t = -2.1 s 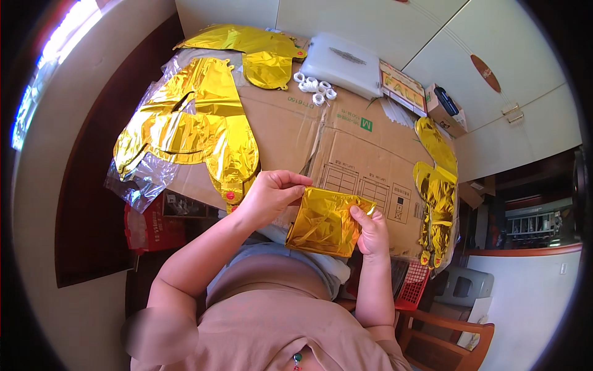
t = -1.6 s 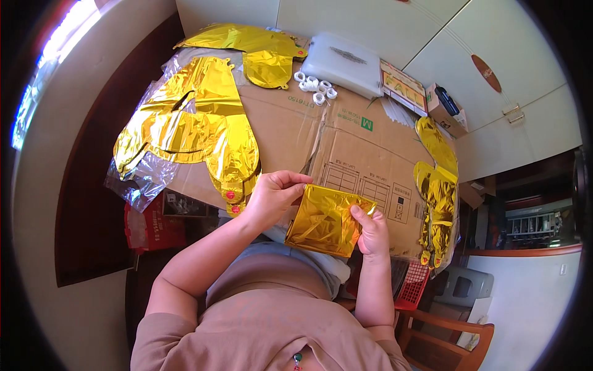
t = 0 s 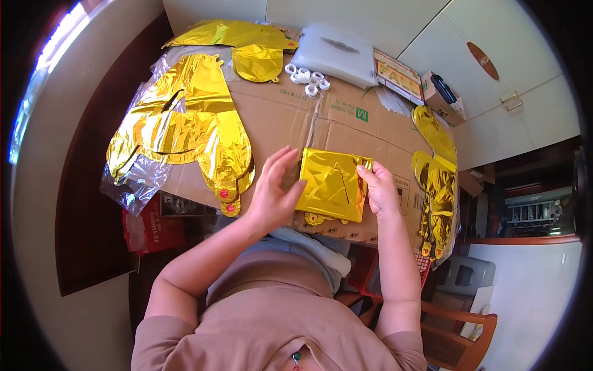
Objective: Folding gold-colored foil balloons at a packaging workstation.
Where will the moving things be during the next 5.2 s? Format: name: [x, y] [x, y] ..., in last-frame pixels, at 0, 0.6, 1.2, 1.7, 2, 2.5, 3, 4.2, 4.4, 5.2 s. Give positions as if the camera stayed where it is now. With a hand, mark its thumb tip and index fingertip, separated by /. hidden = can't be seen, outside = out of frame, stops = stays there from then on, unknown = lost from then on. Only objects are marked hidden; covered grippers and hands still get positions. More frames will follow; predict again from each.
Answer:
left hand: [301, 181]/[294, 149] [306, 209]/[315, 169] [309, 209]/[330, 180] [309, 210]/[329, 183] [309, 210]/[329, 183] [309, 209]/[327, 182] [332, 205]/[334, 162] [323, 217]/[327, 165] unknown
right hand: [358, 166]/[355, 161] [358, 168]/[356, 167] [366, 169]/[370, 162] [360, 181]/[368, 166] [349, 185]/[361, 166] [335, 194]/[354, 166] [338, 193]/[354, 166] [328, 194]/[348, 164] [339, 196]/[359, 169] [333, 189]/[353, 162]

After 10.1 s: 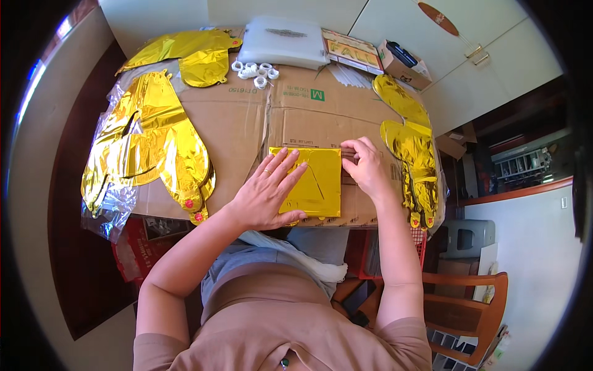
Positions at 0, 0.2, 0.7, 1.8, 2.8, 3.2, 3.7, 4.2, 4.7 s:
folded gold foil balloon: [306, 183] [306, 183] [304, 182] [308, 150] [309, 150] [310, 150] [310, 151] [307, 151] [311, 155]
left hand: [304, 214]/[303, 163] [301, 213]/[302, 161] [269, 209]/[281, 198] [286, 93]/[291, 92] [276, 89]/[291, 86] [280, 91]/[291, 83] [284, 92]/[294, 85] [285, 91]/[291, 86] [286, 97]/[289, 89]
right hand: [344, 160]/[344, 146] [348, 169]/[345, 150] [333, 221]/[333, 199] [352, 100]/[340, 97] [345, 98]/[339, 95] [345, 98]/[339, 95] [344, 99]/[338, 96] [341, 100]/[335, 96] [341, 102]/[336, 97]

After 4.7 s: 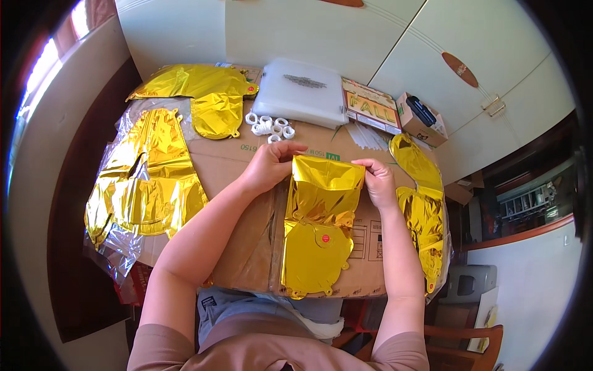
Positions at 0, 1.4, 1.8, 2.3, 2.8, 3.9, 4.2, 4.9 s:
left hand: [301, 162]/[305, 150] [298, 166]/[312, 156] [293, 162]/[308, 160] [291, 161]/[306, 163] [299, 161]/[308, 138] [301, 167]/[305, 144] [304, 167]/[307, 153] [302, 171]/[306, 155]
right hand: [356, 168]/[352, 162] [367, 170]/[362, 169] [364, 171]/[359, 169] [358, 170]/[357, 169] [356, 171]/[356, 160] [359, 170]/[359, 170] [358, 171]/[357, 171] [350, 175]/[353, 175]

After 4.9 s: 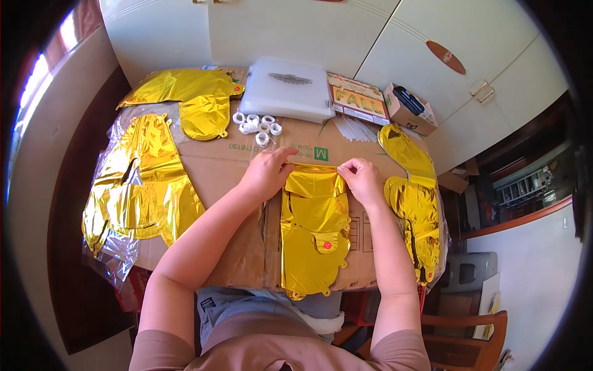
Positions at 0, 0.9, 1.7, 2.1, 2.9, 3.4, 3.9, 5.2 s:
folded gold foil balloon: [315, 228] [318, 227] [318, 228] [318, 227] [319, 227] [320, 216] [321, 222] [315, 221]
left hand: [291, 166]/[295, 150] [309, 189]/[321, 174] [307, 191]/[318, 174] [306, 191]/[317, 172] [307, 194]/[320, 176] [307, 180]/[309, 161] [305, 191]/[312, 188] [304, 186]/[311, 184]
right hand: [340, 167]/[343, 168] [337, 175]/[337, 174] [322, 196]/[337, 166] [335, 182]/[339, 162] [335, 175]/[338, 170] [351, 169]/[351, 168] [360, 203]/[357, 182] [347, 217]/[342, 220]

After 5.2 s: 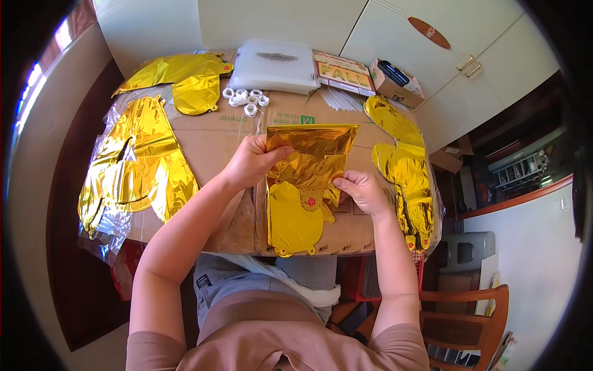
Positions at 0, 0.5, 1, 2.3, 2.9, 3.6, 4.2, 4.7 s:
folded gold foil balloon: [304, 185] [306, 186] [306, 196] [311, 182] [309, 202] [303, 202] stops
left hand: [291, 149]/[297, 147] [293, 155]/[300, 148] [295, 173]/[303, 160] [285, 172]/[290, 172] [278, 169]/[287, 165] [273, 172]/[284, 167] [265, 173]/[284, 166] [267, 172]/[284, 165]
right hand: [335, 181]/[331, 184] [335, 180]/[331, 183] [335, 180]/[330, 173] [338, 178]/[332, 172] [338, 185]/[334, 173] [343, 175]/[336, 166] [343, 170]/[334, 167] [337, 169]/[328, 167]

